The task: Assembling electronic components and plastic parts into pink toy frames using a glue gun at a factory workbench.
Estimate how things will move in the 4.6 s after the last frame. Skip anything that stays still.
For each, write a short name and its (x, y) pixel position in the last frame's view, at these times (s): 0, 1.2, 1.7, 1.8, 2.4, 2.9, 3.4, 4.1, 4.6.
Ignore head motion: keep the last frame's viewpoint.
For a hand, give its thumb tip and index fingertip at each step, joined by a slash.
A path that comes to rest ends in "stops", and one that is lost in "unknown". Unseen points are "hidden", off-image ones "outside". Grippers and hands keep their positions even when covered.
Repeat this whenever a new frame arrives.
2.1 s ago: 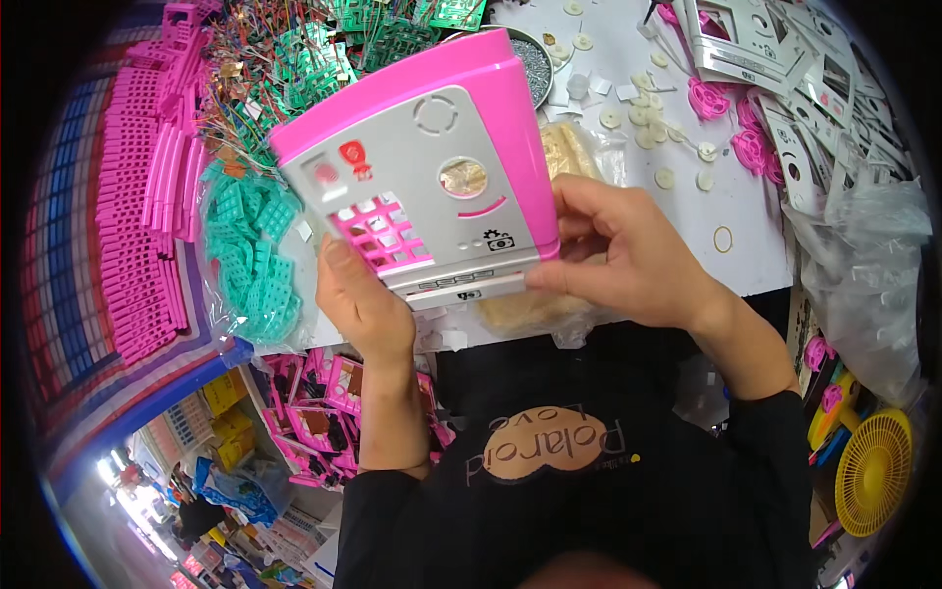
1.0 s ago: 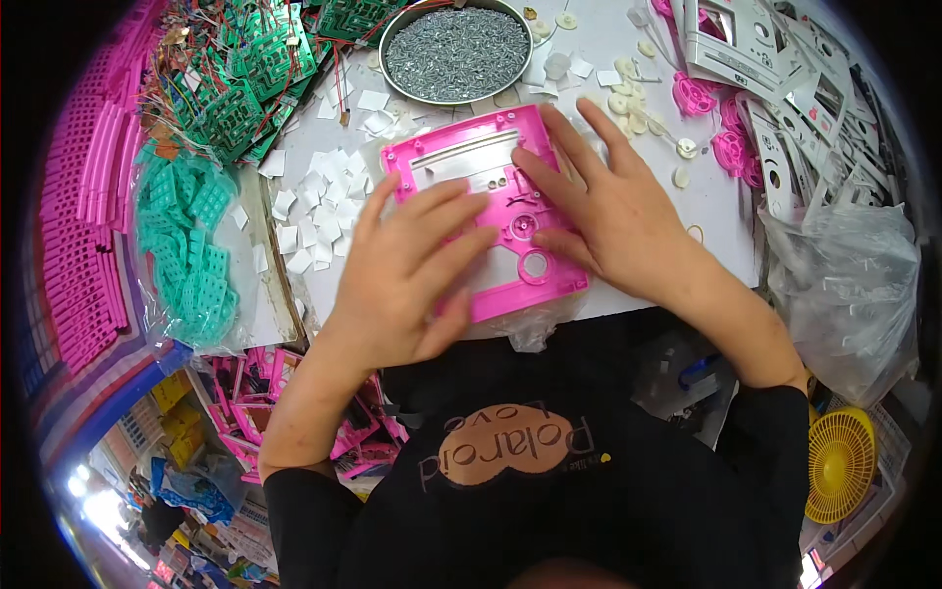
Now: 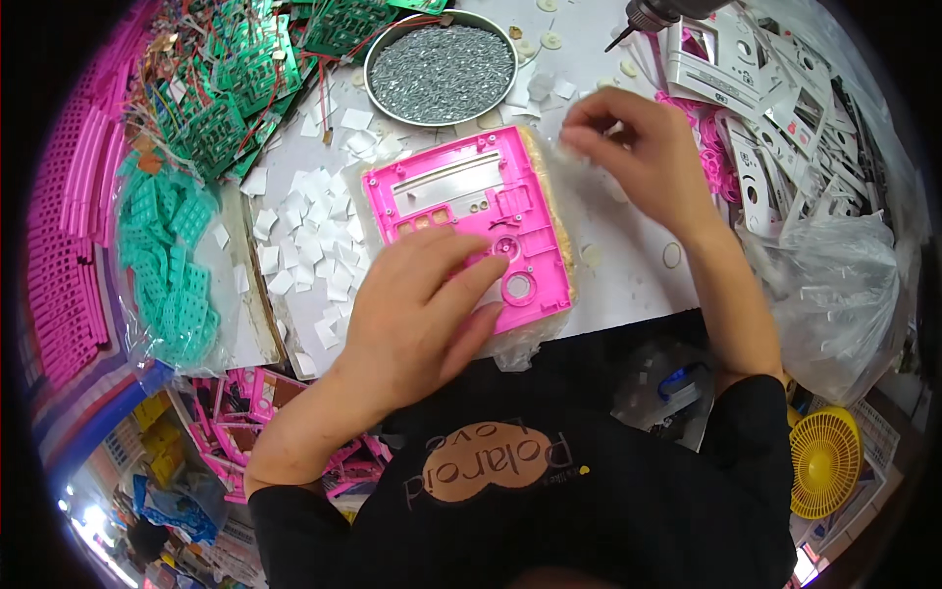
dark gray electric screwdriver: (670, 10) (670, 10) (670, 10) (670, 10) (742, 150) (736, 247) (688, 270) (707, 5) outside
left hand: (486, 308)/(499, 262) (468, 290)/(478, 252) (431, 77)/(418, 74) (435, 73)/(419, 76) (482, 257)/(490, 247) (504, 282)/(504, 259) (502, 281)/(500, 246) (206, 228)/(189, 205) (328, 324)/(311, 246)
right hand: (571, 147)/(562, 133) (516, 231)/(531, 219) (518, 232)/(536, 215) (613, 145)/(632, 133) (691, 100)/(607, 8) (657, 270)/(647, 177) (504, 282)/(536, 238) outside (477, 322)/(419, 222)

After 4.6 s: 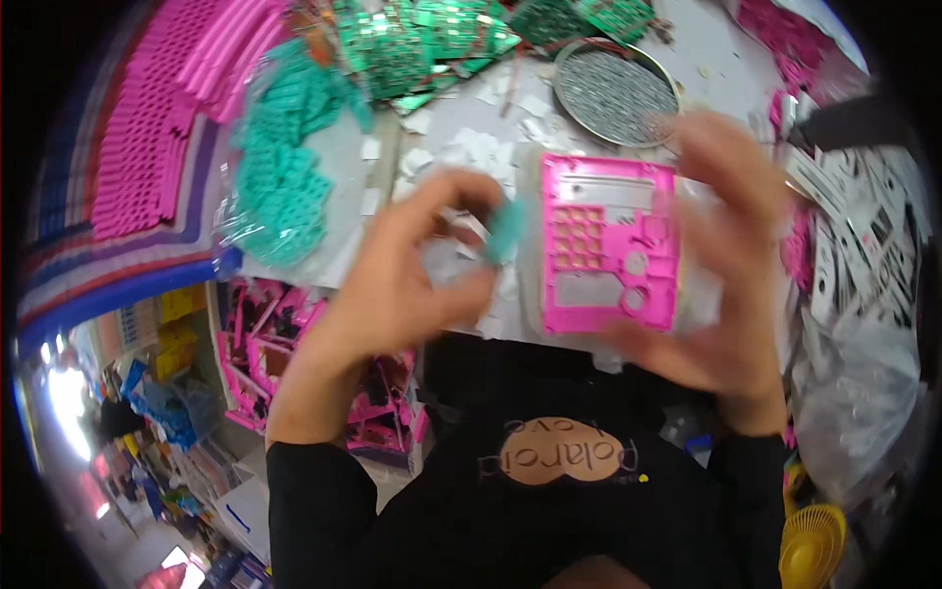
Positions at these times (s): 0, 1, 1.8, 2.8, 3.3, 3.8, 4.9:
teal rubber keypad: (505, 233) (580, 234) (580, 240) stops
brown-backed circuit board with wires: hidden hidden hidden (502, 101) (461, 152) (471, 183) (596, 407)
left hand: (483, 266)/(498, 190) (469, 220)/(471, 176) (382, 85)/(359, 117) (470, 139)/(463, 105) (448, 173)/(458, 140) (454, 199)/(480, 140) (561, 399)/(578, 378)
right hand: (652, 302)/(676, 206) (584, 333)/(579, 242) (586, 360)/(584, 251) (524, 156)/(495, 121) (555, 142)/(541, 159) (557, 163)/(525, 186) (635, 438)/(645, 354)

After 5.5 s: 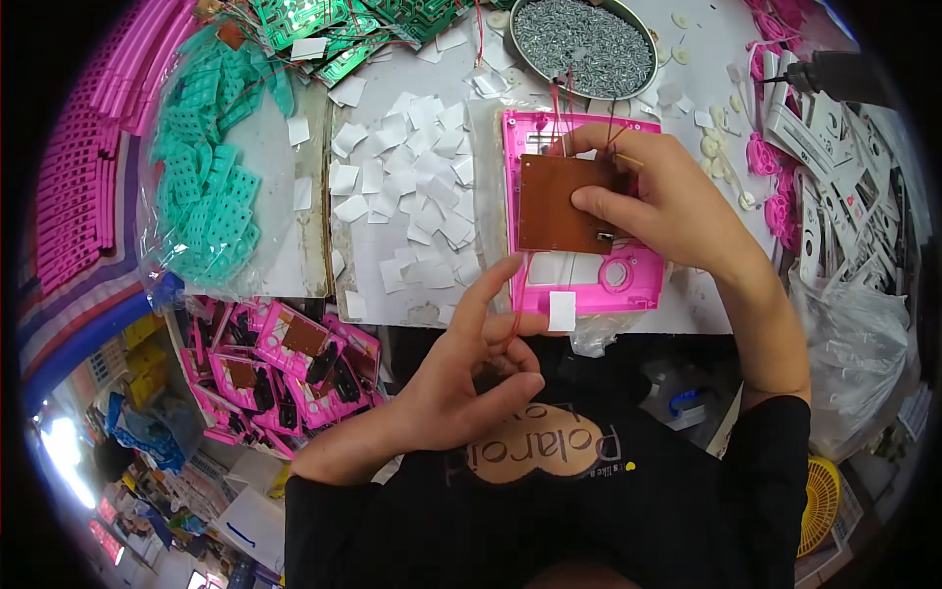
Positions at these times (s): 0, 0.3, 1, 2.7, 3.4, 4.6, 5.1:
dark gray electric screwdriver: (846, 75) (846, 75) (846, 75) (866, 268) (825, 202) (832, 218) (789, 280)
left hand: (533, 382)/(510, 256) (487, 356)/(480, 252) (528, 305)/(547, 230) (607, 212)/(608, 193) (571, 44)/(552, 42) (549, 25)/(535, 19) (554, 42)/(537, 42)
right hand: (580, 201)/(567, 154) (574, 197)/(564, 146) (577, 289)/(569, 212) (875, 296)/(845, 180) (750, 193)/(718, 124) (800, 247)/(740, 150) (673, 337)/(666, 229)

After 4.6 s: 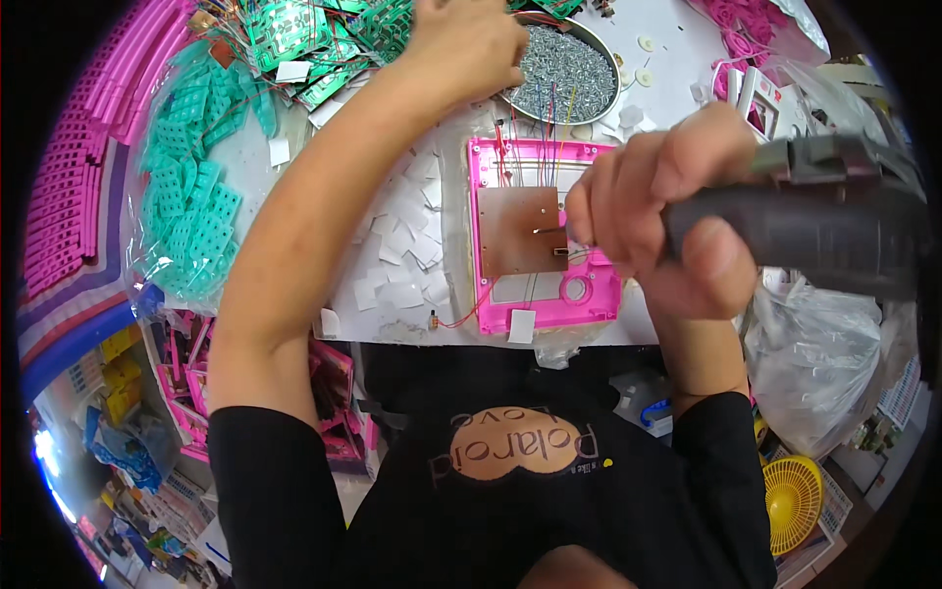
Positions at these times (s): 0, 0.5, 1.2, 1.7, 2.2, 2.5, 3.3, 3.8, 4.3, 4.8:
dark gray electric screwdriver: (780, 224) (739, 284) (717, 317) (750, 310) (729, 181) (714, 139) hidden hidden (713, 95) (713, 95)
left hand: (521, 52)/(509, 47) (524, 70)/(509, 70) (481, 303)/(485, 294) (501, 281)/(497, 272) (511, 318)/(504, 273) (517, 341)/(522, 302) (500, 281)/(509, 285) (503, 296)/(506, 290) stops
right hand: (734, 249)/(680, 169) (618, 335)/(614, 243) (545, 350)/(567, 290) (664, 424)/(633, 297) (505, 220)/(528, 173) (486, 209)/(511, 161) (528, 278)/(543, 274) (537, 295)/(547, 285) (533, 284)/(548, 280) (539, 287)/(542, 278)

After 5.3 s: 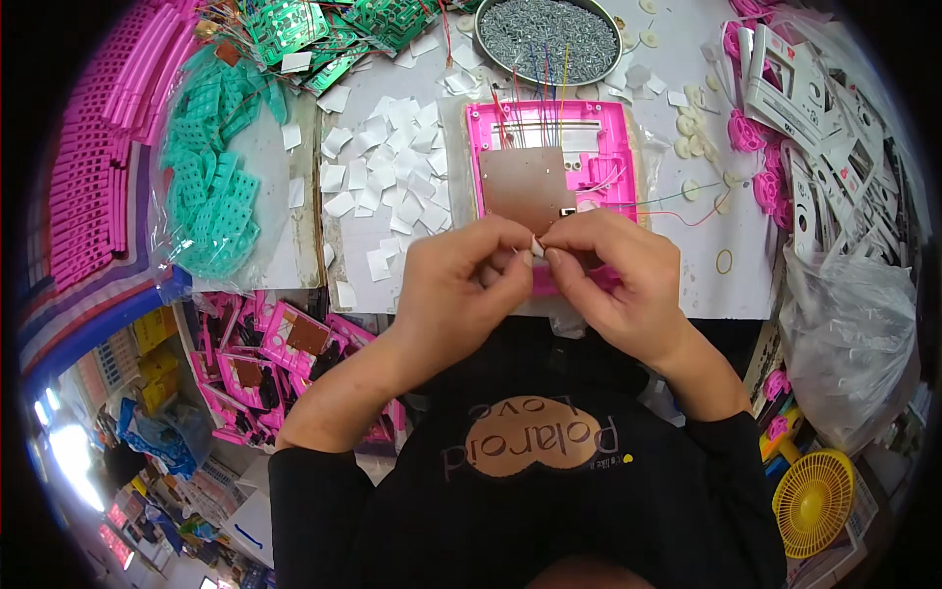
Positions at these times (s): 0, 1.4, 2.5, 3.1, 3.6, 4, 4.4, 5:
left hand: (519, 256)/(524, 248) (510, 236)/(511, 211) (493, 254)/(493, 247) (548, 277)/(563, 261) (503, 295)/(507, 286) (508, 307)/(529, 284) (561, 331)/(606, 283) (572, 324)/(604, 284)
right hand: (552, 264)/(552, 241) (557, 284)/(527, 259) (553, 320)/(533, 252) (610, 280)/(611, 258) (617, 294)/(610, 277) (612, 287)/(626, 280) (622, 290)/(630, 284) (569, 147)/(590, 148)

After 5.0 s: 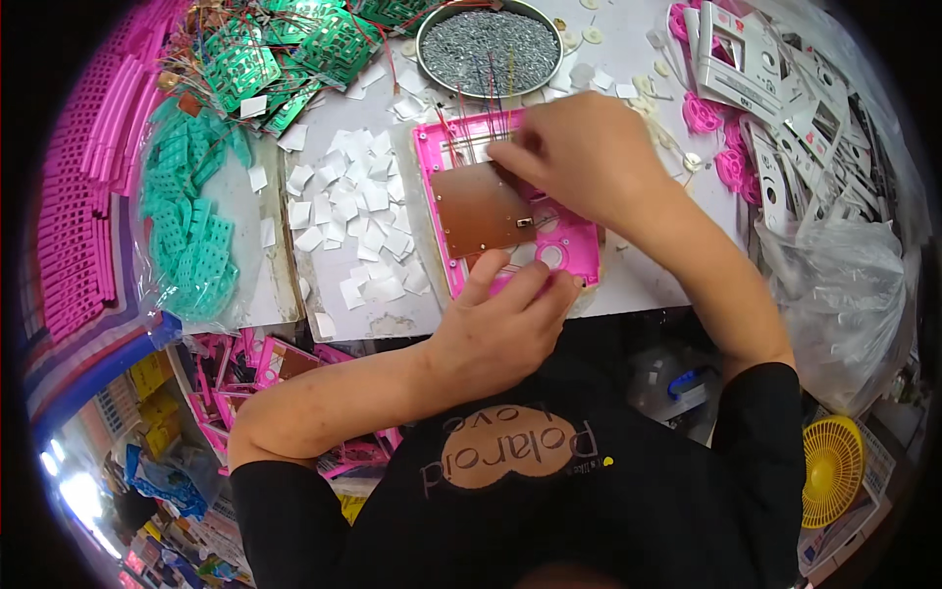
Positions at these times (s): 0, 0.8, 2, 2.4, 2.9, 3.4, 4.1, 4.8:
left hand: (545, 328)/(570, 286) (443, 128)/(437, 111) (468, 149)/(462, 138) (501, 158)/(499, 147) (516, 167)/(516, 160) (525, 174)/(524, 174) (517, 169)/(518, 164) (520, 174)/(515, 167)
right hand: (517, 156)/(539, 154) (524, 212)/(499, 203) (515, 122)/(513, 112) (545, 212)/(545, 202) (550, 209)/(554, 195) stops

